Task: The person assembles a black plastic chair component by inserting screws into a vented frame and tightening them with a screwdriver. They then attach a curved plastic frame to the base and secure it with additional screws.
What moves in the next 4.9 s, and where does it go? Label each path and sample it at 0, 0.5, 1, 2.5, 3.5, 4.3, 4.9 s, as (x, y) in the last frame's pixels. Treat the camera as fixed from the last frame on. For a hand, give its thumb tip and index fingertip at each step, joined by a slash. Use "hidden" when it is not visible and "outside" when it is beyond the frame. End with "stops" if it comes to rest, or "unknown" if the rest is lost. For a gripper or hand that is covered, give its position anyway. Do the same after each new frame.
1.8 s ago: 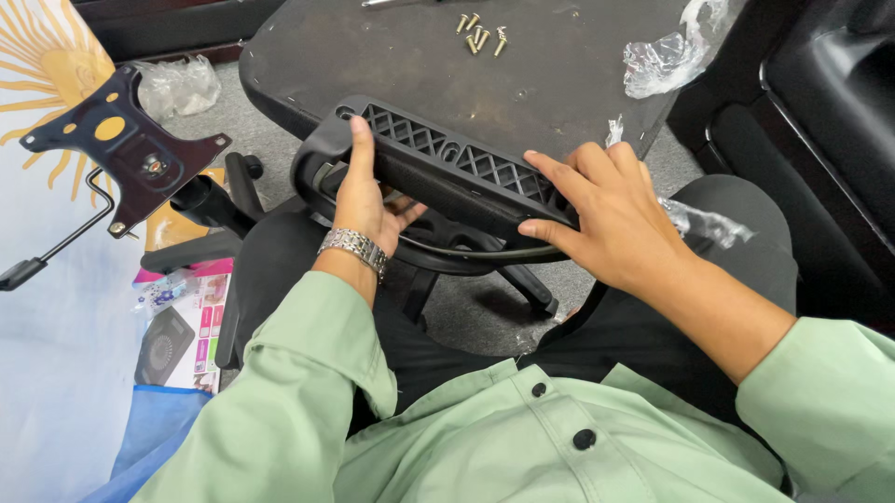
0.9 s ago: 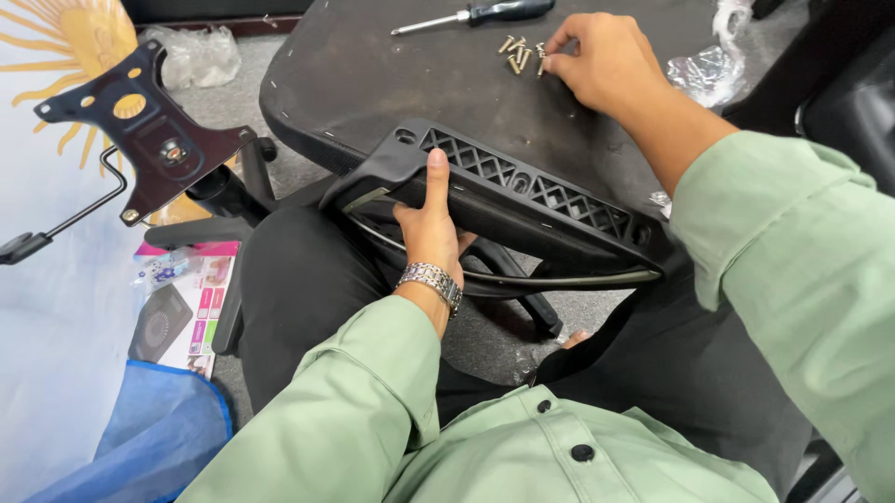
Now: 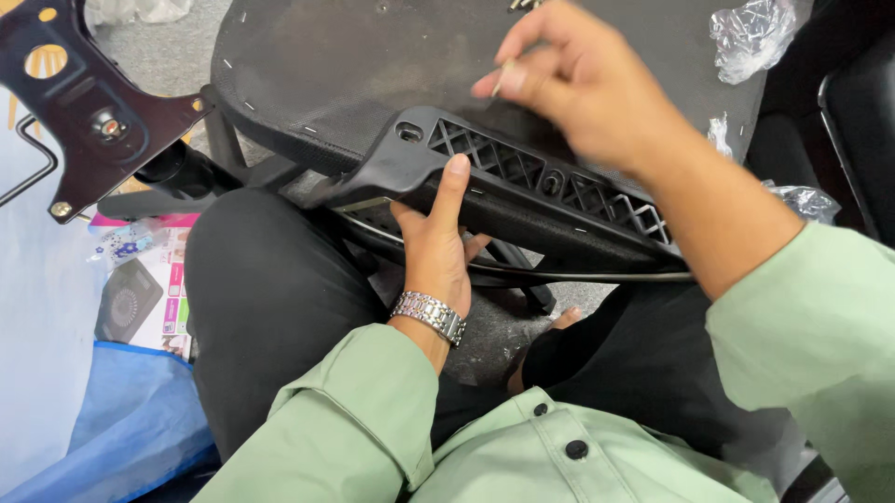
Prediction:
black plastic chair armrest with lattice: (538, 212) (523, 210) (529, 209) (511, 216) (508, 207) stops
brass screw: (499, 81) (480, 130) (492, 121) (683, 197) (741, 276) (680, 278) (673, 276)
left hand: (458, 163)/(415, 174) (432, 173)/(435, 170) (448, 172)/(435, 169) (384, 122)/(442, 158) (382, 118)/(434, 147) (362, 121)/(434, 151) (430, 139)/(383, 162)
right hand: (509, 85)/(510, 68) (490, 135)/(490, 118) (496, 130)/(493, 113) (690, 200)/(679, 187) (719, 291)/(728, 268) (692, 294)/(691, 273) (677, 285)/(671, 258)

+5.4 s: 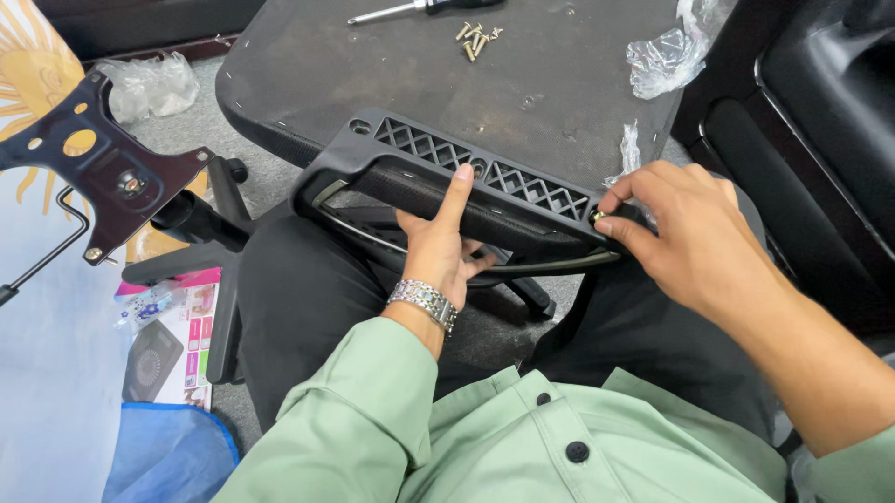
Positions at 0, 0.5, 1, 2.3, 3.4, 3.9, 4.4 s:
left hand: (466, 171)/(402, 193) (459, 167)/(404, 197) (466, 170)/(407, 196) (379, 165)/(344, 130) (395, 183)/(348, 137) (398, 182)/(350, 137) (385, 162)/(356, 140)
right hand: (600, 230)/(604, 213) (601, 218)/(604, 201) (602, 217)/(605, 206) (453, 62)/(453, 48) (371, 137)/(364, 127) (375, 136)/(381, 131) (398, 119)/(368, 113)

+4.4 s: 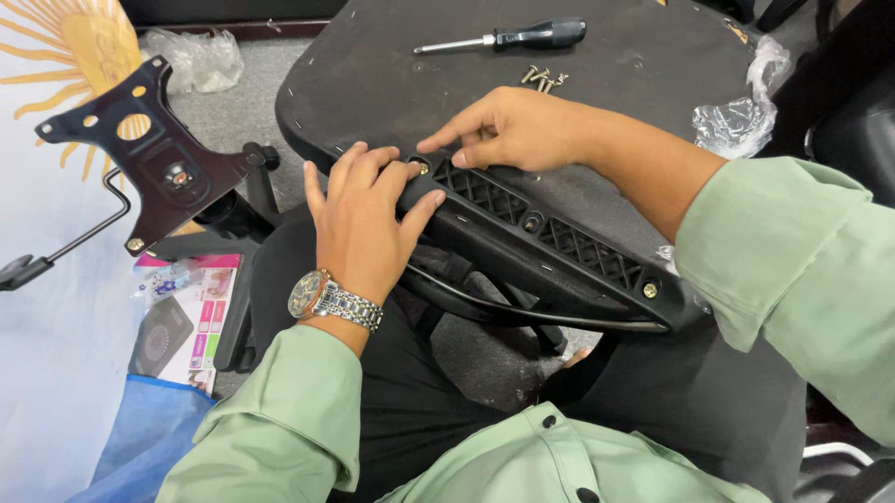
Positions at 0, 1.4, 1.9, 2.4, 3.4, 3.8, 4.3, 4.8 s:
black-handled screwdriver: (501, 39) hidden (504, 99) (489, 116) (447, 122) (453, 124) (443, 124) (424, 132)
left hand: (440, 199)/(415, 171) (428, 179)/(425, 173) (423, 180)/(423, 171) (422, 176)/(416, 171) (432, 188)/(415, 169) (433, 187)/(416, 172) (446, 188)/(414, 165) (447, 192)/(415, 172)

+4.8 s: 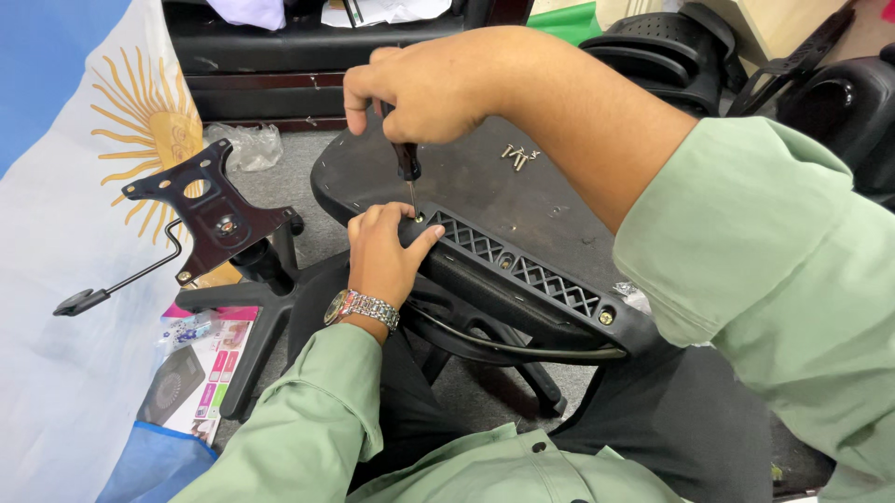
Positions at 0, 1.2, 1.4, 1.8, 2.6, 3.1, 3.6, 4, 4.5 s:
black-handled screwdriver: (407, 159) (400, 166) (386, 168) (402, 165) (407, 164) (401, 182) (404, 176) (400, 158) (393, 164)
right hand: (393, 138)/(357, 126) (353, 111)/(346, 100) (337, 111)/(288, 82) (345, 101)/(352, 89) (374, 105)/(400, 93) (337, 112)/(340, 98) (355, 84)/(303, 48) (360, 89)/(312, 35) (335, 109)/(329, 104)

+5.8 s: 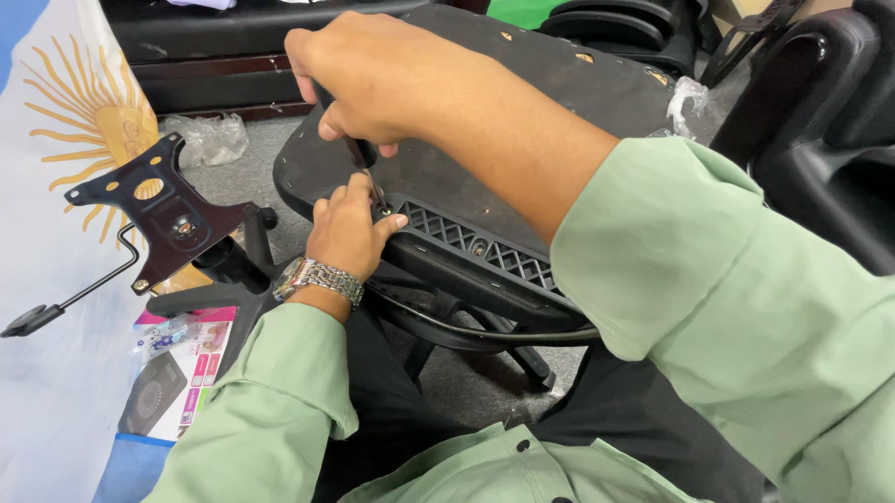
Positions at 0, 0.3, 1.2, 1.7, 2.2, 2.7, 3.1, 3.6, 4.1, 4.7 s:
black-handled screwdriver: (361, 151) (367, 149) (366, 143) (370, 144) (379, 139) (385, 136) (364, 141) (406, 116) (546, 108) (578, 106)
left hand: (403, 222)/(375, 194) (406, 221)/(378, 201) (406, 221)/(382, 203) (407, 221)/(380, 206) (406, 220)/(382, 206) (406, 219)/(381, 203) (405, 218)/(378, 206) (406, 216)/(379, 198) (452, 191)/(446, 183) (572, 359)/(592, 285)
right hand: (343, 132)/(335, 94) (316, 125)/(314, 70) (341, 117)/(361, 81) (322, 113)/(342, 70) (363, 117)/(349, 95) (384, 110)/(371, 68) (333, 116)/(358, 79) (404, 72)/(406, 46) (575, 133)/(591, 114) (615, 93)/(640, 73)

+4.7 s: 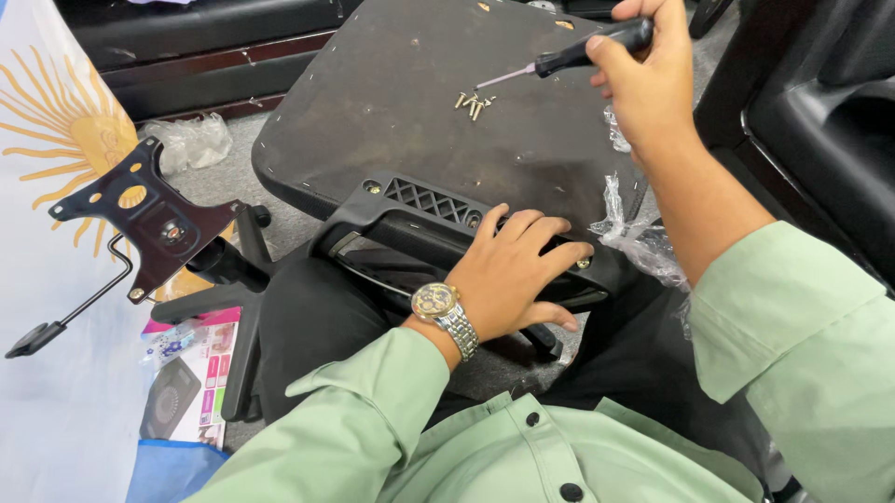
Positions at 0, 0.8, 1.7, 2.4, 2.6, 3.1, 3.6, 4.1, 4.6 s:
brass screw: (583, 261) (583, 261) (577, 247) (575, 245) (579, 246) (576, 240) stops
black-handled screwdriver: (557, 61) (644, 162) (633, 177) (635, 174) (621, 185) (638, 172) (633, 182) (643, 178) (654, 179)
left hand: (573, 327)/(586, 250) (556, 289)/(572, 250) (556, 277)/(567, 226) (562, 275)/(564, 239) (564, 270)/(566, 233) (566, 263)/(574, 227) stops
right hand: (595, 42)/(620, 18) (670, 96)/(678, 69) (646, 157)/(661, 107) (669, 140)/(689, 103) (616, 130)/(685, 84) (643, 123)/(690, 101) (617, 134)/(632, 41) (663, 142)/(641, 51) (679, 131)/(718, 133)

